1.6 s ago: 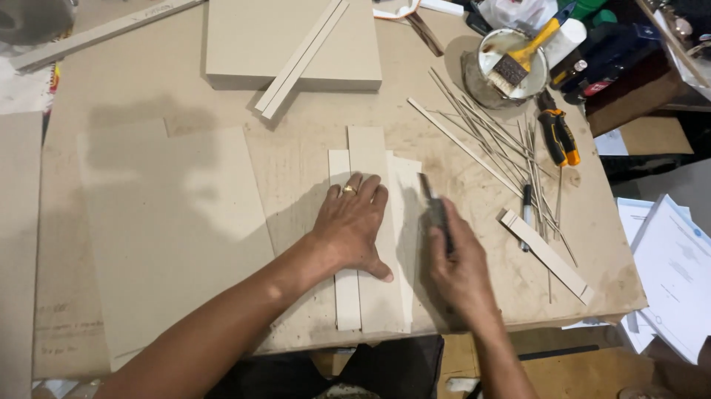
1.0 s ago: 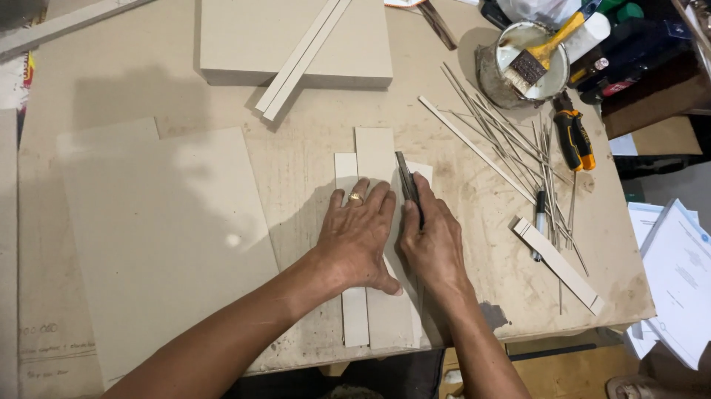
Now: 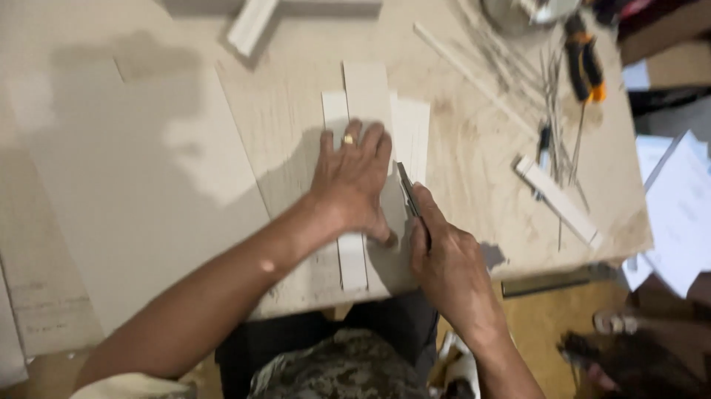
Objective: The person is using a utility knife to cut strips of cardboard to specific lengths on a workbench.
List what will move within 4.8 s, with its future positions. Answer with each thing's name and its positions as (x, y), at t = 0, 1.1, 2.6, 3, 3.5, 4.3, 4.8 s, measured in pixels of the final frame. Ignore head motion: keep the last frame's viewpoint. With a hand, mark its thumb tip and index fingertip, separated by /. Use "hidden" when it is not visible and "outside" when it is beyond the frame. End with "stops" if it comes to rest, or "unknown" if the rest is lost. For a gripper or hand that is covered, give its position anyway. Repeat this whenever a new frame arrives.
utility knife: (411, 199) (467, 261) (416, 219) (424, 309) (462, 277) (403, 131) (414, 175)
right hand: (419, 230)/(421, 186) (469, 294)/(481, 262) (420, 252)/(422, 209) (425, 359)/(433, 308) (460, 309)/(477, 267) (405, 150)/(406, 118) (421, 200)/(415, 163)

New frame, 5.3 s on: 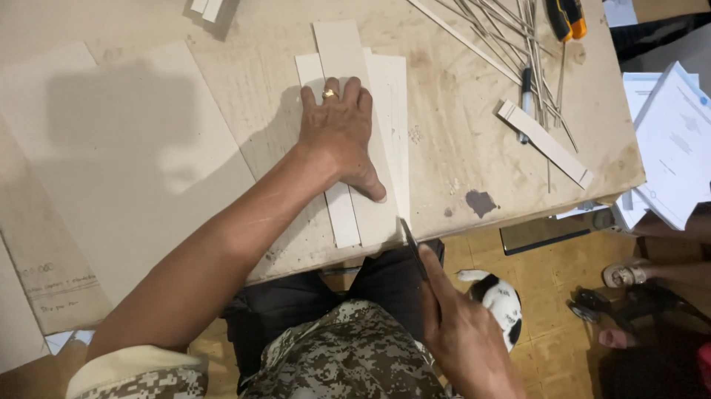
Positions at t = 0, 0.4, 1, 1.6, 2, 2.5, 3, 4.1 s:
utility knife: (416, 253) (429, 283) (386, 59) (367, 43) (379, 127) (452, 331) (441, 238) (493, 136)
narrow cardboard strip: hidden hidden hidden hidden hidden (390, 146) (379, 138) outside
left hand: (381, 204)/(361, 102) (380, 202)/(362, 99) (378, 200)/(361, 98) (377, 203)/(360, 103) (362, 191)/(362, 100) (382, 204)/(362, 102) (378, 204)/(359, 97) outside
right hand: (421, 296)/(425, 246) (436, 315)/(434, 268) (388, 109)/(389, 75) (379, 84)/(374, 59) (399, 165)/(397, 135) (447, 313)/(451, 267) (397, 222)/(433, 180) (434, 166)/(451, 140)

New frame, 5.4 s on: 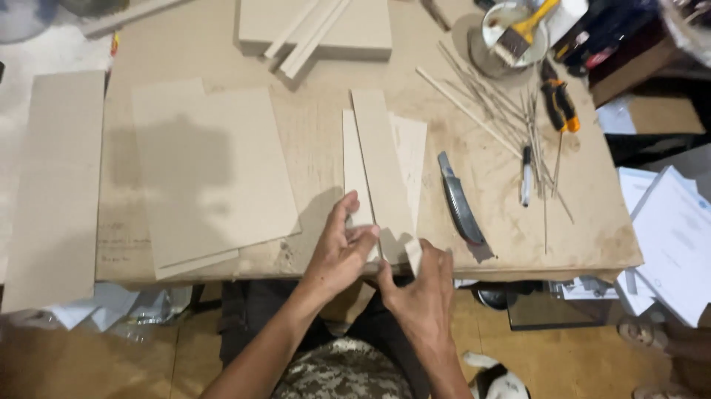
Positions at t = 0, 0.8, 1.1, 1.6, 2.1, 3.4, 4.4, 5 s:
wide cardboard straightedge: (383, 175) (329, 162) (357, 162) (364, 163) (362, 165) (377, 164) stops
short marked cardboard gauge: (414, 257) (501, 234) (483, 237) (457, 235) stops
left hand: (376, 229)/(351, 193) (315, 239)/(300, 195) (341, 238)/(331, 193) (348, 232)/(340, 194) (355, 235)/(342, 195) (380, 233)/(373, 206) (396, 237)/(373, 211) (395, 237)/(373, 210)
right hand: (383, 267)/(417, 241) (459, 202)/(471, 185) (446, 233)/(451, 209) (415, 245)/(410, 229) stops

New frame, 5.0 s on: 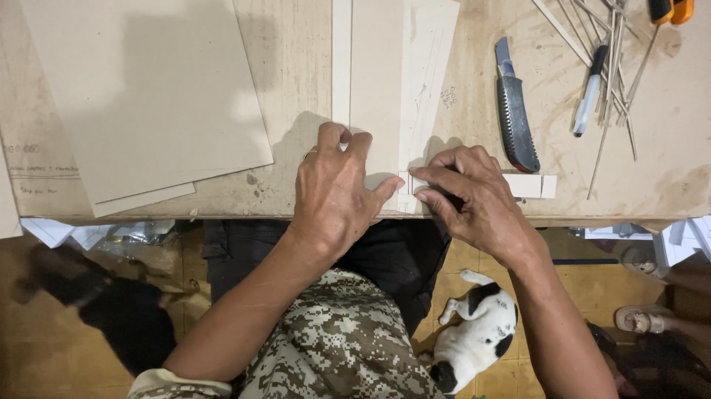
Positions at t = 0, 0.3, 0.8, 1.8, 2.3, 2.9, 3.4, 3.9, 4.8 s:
wide cardboard straightedge: (375, 78) (375, 76) (374, 76) (376, 83) (378, 91) (375, 89) (375, 87) (375, 86) (374, 97)
short marked cardboard gauge: (478, 184) (477, 184) (477, 184) (497, 15) (485, 5) stops
left hand: (390, 182)/(364, 145) (368, 188)/(362, 146) (369, 188)/(361, 140) (385, 191)/(399, 73) (387, 202)/(400, 85) (388, 203)/(398, 84) (386, 201)/(399, 84) (385, 200)/(397, 83) (385, 212)/(396, 89)
right hand: (419, 194)/(411, 175) (419, 193)/(412, 176) (419, 193)/(412, 176) (438, 28)/(434, 3) (425, 23)/outside (422, 23)/outside (422, 20)/outside (422, 25)/outside (423, 27)/outside

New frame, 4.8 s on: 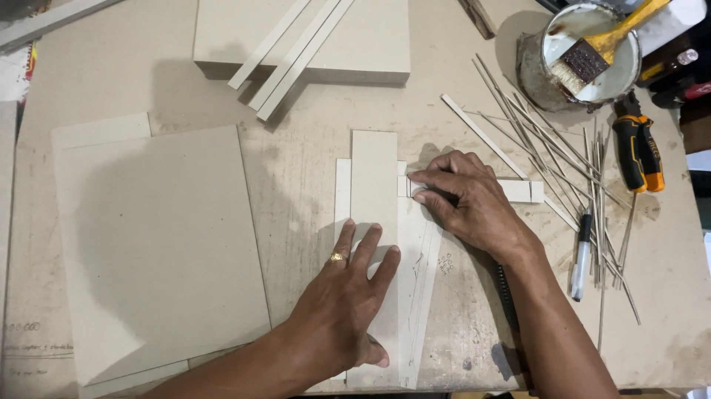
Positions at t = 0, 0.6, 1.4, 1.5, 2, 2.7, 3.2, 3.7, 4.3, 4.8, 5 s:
utility knife: (504, 290) (504, 290) (504, 290) (504, 290) (504, 290) (504, 290) (504, 290) (504, 290) (496, 284) (429, 226) (415, 213)
short marked cardboard gauge: (471, 188) (471, 188) (480, 192) (490, 194) (479, 361) (478, 362) (479, 363) (580, 321) (583, 314) stops
left hand: (384, 371)/(394, 252) (385, 370)/(395, 252) (383, 365)/(393, 252) (381, 358)/(393, 249) (381, 362)/(393, 250) (383, 360)/(394, 250) (382, 360)/(392, 253) (380, 366)/(384, 242) (375, 349)/(377, 235) (378, 347)/(382, 225) (379, 349)/(380, 224)
right hand: (418, 200)/(409, 176) (417, 200)/(409, 176) (418, 199)/(414, 191) (427, 199)/(420, 180) (424, 376)/(418, 341) (420, 369)/(410, 345) (419, 369)/(410, 343) (525, 292)/(532, 269) (481, 294)/(497, 252) (421, 245)/(442, 210) (416, 234)/(429, 201)

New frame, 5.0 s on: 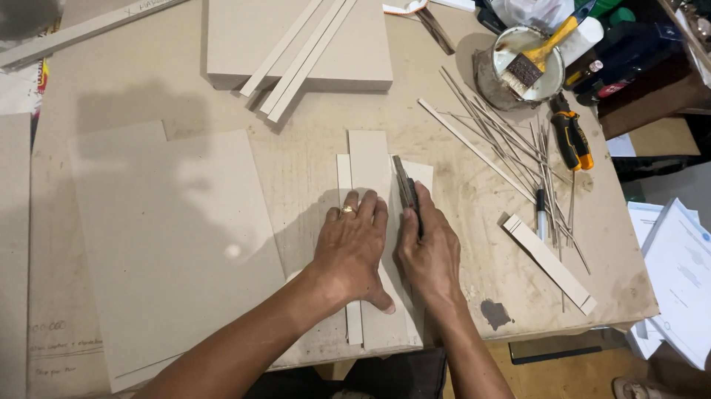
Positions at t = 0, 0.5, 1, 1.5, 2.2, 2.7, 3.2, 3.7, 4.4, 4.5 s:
utility knife: (408, 194) (399, 188) (402, 209) (414, 336) (454, 377) (411, 204) (401, 191) (399, 185) (415, 313) (417, 337)
right hand: (410, 211)/(417, 185) (404, 207)/(407, 182) (408, 230)/(408, 199) (417, 384)/(424, 336) outside/(468, 381) (411, 229)/(417, 197) (405, 214)/(407, 185) (402, 201)/(401, 173) (417, 355)/(420, 303) (420, 386)/(425, 331)

